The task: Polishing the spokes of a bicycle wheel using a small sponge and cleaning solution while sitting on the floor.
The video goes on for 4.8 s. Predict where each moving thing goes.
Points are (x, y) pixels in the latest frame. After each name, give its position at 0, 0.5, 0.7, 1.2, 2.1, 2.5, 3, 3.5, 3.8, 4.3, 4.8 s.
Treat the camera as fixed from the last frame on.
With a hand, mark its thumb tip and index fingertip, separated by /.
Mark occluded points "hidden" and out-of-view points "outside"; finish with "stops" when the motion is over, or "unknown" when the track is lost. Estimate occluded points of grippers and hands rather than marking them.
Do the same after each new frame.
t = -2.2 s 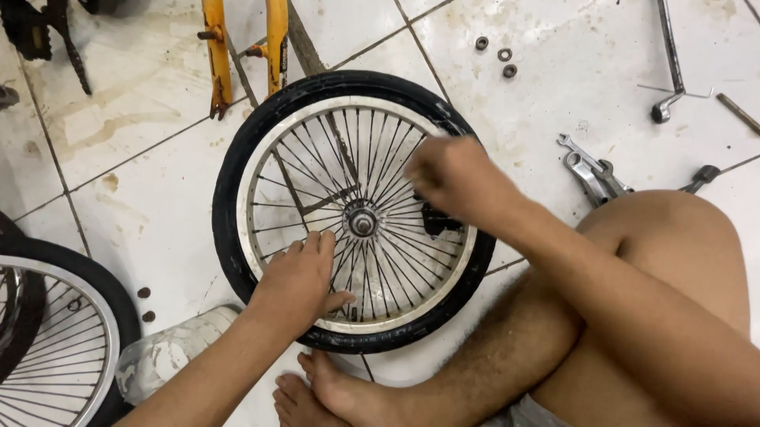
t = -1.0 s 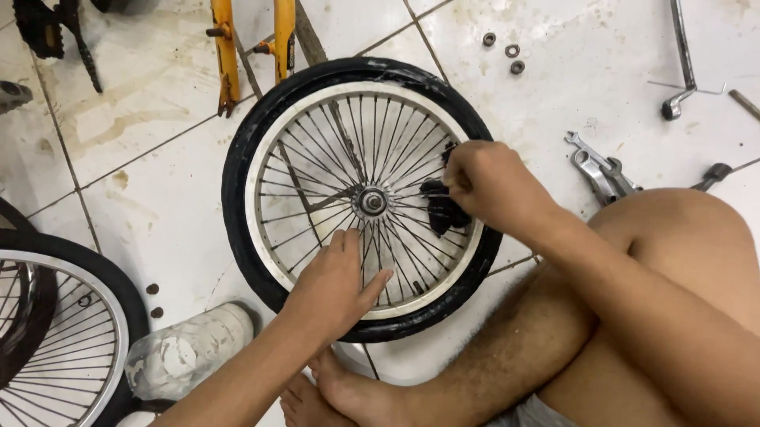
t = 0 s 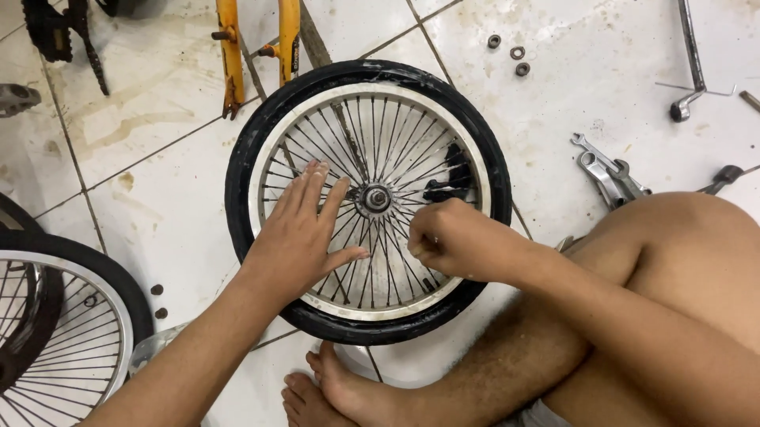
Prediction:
small yellowish sponge: (418, 248) (414, 247) (453, 175) (437, 195) (422, 188) (436, 207) (456, 191) (432, 239) (438, 206) (425, 249) (449, 219)
left hand: (369, 250)/(345, 177) (369, 260)/(342, 184) (371, 263)/(340, 187) (360, 268)/(340, 190) (360, 241)/(347, 204) (360, 228)/(348, 202) (356, 228)/(348, 212) (352, 235)/(345, 220) (357, 244)/(343, 229) (351, 255)/(338, 245) (353, 252)/(339, 243)
right hand: (425, 258)/(421, 254) (427, 260)/(426, 258) (459, 182)/(461, 181) (439, 206)/(437, 194) (429, 194)/(427, 191) (440, 218)/(442, 212) (465, 202)/(461, 191) (439, 251)/(433, 248) (441, 223)/(440, 211) (433, 260)/(429, 256) (466, 233)/(460, 230)

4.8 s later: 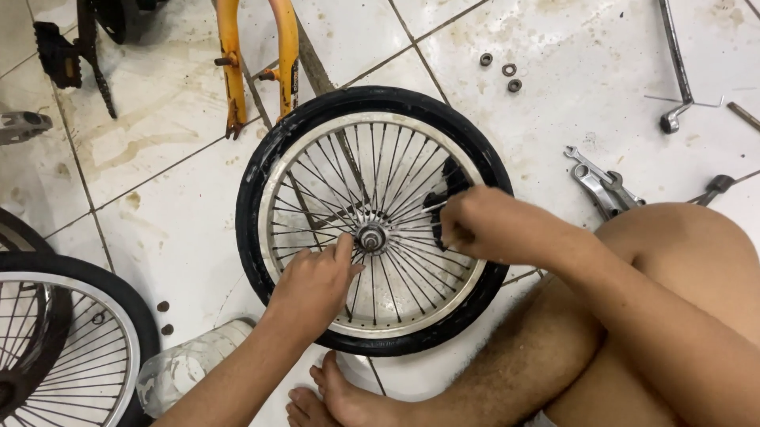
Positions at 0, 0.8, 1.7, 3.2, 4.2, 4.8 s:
small yellowish sponge: (449, 232) (441, 208) (430, 219) (435, 204) (399, 244) (369, 277)
left hand: (355, 265)/(341, 256) (401, 300)/(361, 254) (312, 277)/(301, 226) (363, 299)/(340, 275) (348, 288)/(329, 267) (335, 283)/(323, 273)
right hand: (465, 246)/(459, 244) (456, 214)/(443, 212) (439, 236)/(433, 225) (446, 210)/(436, 209) (409, 248)/(399, 246) (384, 285)/(379, 287)

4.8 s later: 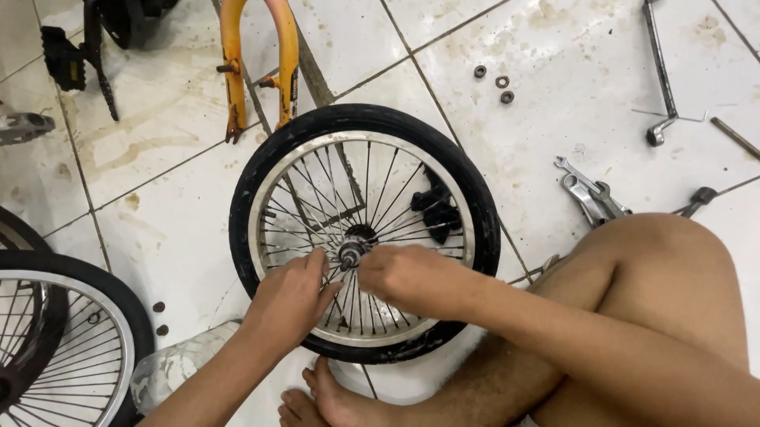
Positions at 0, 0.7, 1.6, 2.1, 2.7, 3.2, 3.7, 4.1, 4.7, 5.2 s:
small bicycle wheel with black tire and soapy silver rim: (365, 235) (358, 237) (364, 237) (370, 223) (367, 215) (370, 214) (376, 213) (372, 217) (372, 216) (384, 216)
small yellowish sponge: (365, 279) (418, 216) (445, 201) (422, 242) (407, 265) (433, 226) (430, 261) (427, 237) (438, 230) (447, 230)
left hand: (330, 284)/(319, 275) (334, 287)/(321, 277) (340, 294)/(326, 275) (367, 286)/(335, 256) (337, 280)/(335, 250) (318, 263)/(305, 218) (317, 272)/(308, 232) (321, 279)/(314, 250) (338, 302)/(323, 258) (339, 332)/(321, 299)
right hand: (379, 287)/(373, 289) (423, 219)/(426, 215) (453, 208)/(454, 205) (426, 250)/(428, 249) (414, 269)/(409, 270) (444, 225)/(441, 224) (440, 268)/(436, 272) (435, 246)/(434, 251) (446, 238)/(444, 234) (459, 237)/(452, 239)

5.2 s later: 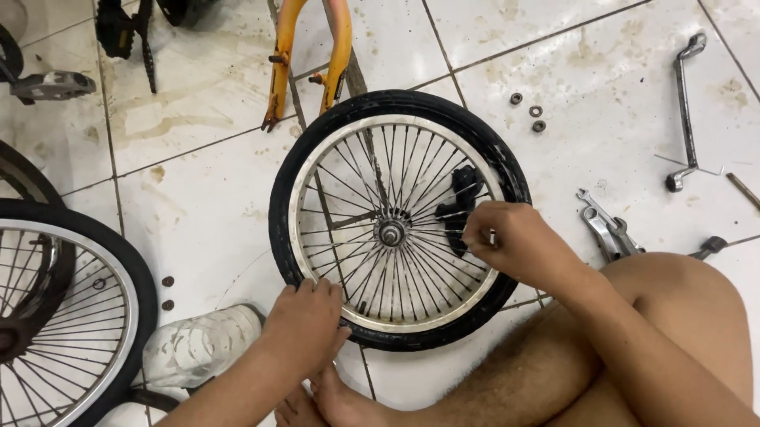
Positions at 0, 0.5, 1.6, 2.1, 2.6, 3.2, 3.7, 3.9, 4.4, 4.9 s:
small bicycle wheel with black tire and soapy silver rim: (399, 221) (393, 218) (401, 200) (403, 198) (402, 197) (398, 200) (396, 197) (398, 196) (384, 195) (383, 196)
small yellowish sponge: (469, 237) (457, 215) (458, 197) (465, 201) (456, 218) (431, 289) (422, 295) (455, 207) (435, 233) (443, 229)
left hand: (341, 329)/(327, 295) (389, 354)/(352, 280) (437, 331)/(375, 265) (438, 332)/(375, 264) (436, 333)/(374, 264) (433, 331)/(372, 265) (430, 328)/(371, 264) (432, 328)/(375, 264) (407, 312)/(382, 279) (400, 305)/(374, 268)
right hand: (480, 245)/(473, 246) (468, 225)/(463, 220) (465, 201)/(465, 206) (472, 214)/(464, 209) (467, 231)/(462, 231) (445, 298)/(433, 294) (438, 302)/(427, 300) (460, 210)/(460, 209) (441, 241)/(438, 241) (455, 228)/(449, 227)

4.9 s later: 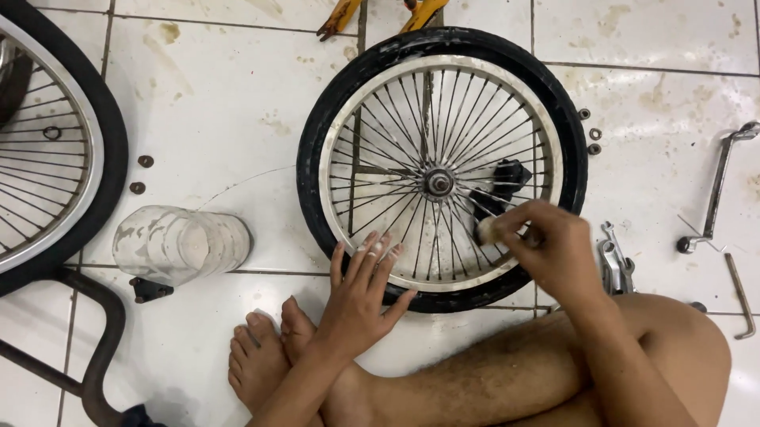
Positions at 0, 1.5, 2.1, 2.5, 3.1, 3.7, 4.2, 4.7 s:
small yellowish sponge: (489, 230) (498, 220) (521, 199) (472, 228) (485, 208) (489, 224) (513, 214) (479, 245)
left hand: (413, 291)/(400, 243) (416, 311)/(411, 272) stops
right hand: (502, 233)/(500, 231) (507, 227)/(504, 220) (536, 209)/(539, 197) (474, 231)/(473, 228) (491, 215)/(494, 213) (493, 238)/(490, 206) (518, 228)/(522, 208) (478, 249)/(477, 246)

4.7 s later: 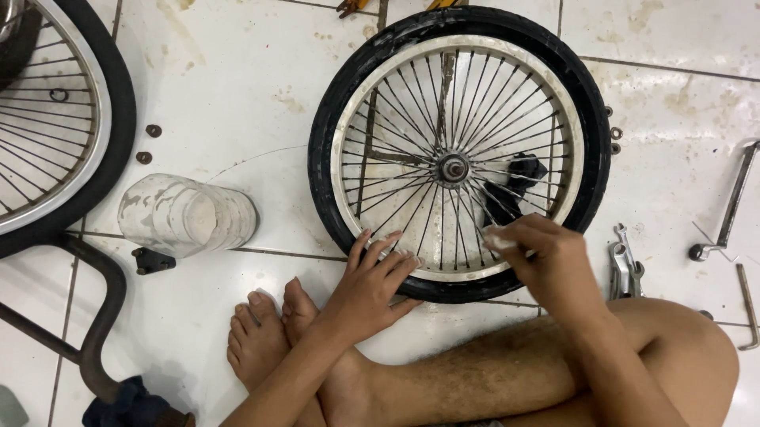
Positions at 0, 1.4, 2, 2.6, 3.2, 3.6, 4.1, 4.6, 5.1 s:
small yellowish sponge: (495, 238) (552, 187) (526, 191) (466, 241) (474, 229) (514, 204) (524, 199) (516, 203) (509, 206)
right hand: (493, 242)/(494, 239) (548, 178)/(560, 190) (522, 187)/(526, 193) (464, 245)/(465, 240) (467, 229)/(472, 227) (506, 202)/(522, 208) (518, 196)/(533, 201) (510, 199)/(528, 205) (505, 208)/(516, 204)

